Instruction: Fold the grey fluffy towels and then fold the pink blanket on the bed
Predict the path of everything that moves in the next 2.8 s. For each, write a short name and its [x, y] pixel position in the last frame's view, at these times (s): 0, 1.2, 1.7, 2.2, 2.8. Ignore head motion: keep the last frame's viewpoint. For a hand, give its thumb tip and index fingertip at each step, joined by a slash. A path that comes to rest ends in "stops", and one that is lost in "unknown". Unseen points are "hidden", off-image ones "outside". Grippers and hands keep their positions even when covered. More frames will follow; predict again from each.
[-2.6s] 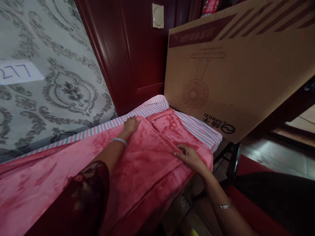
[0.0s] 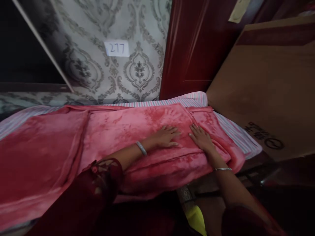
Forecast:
pink fleece blanket: [123, 144] [144, 147] [144, 147] [137, 149] [130, 152]
left hand: [178, 145]/[180, 134] [108, 154]/[109, 142] [76, 148]/[71, 135] [77, 152]/[74, 141] [78, 154]/[75, 141]

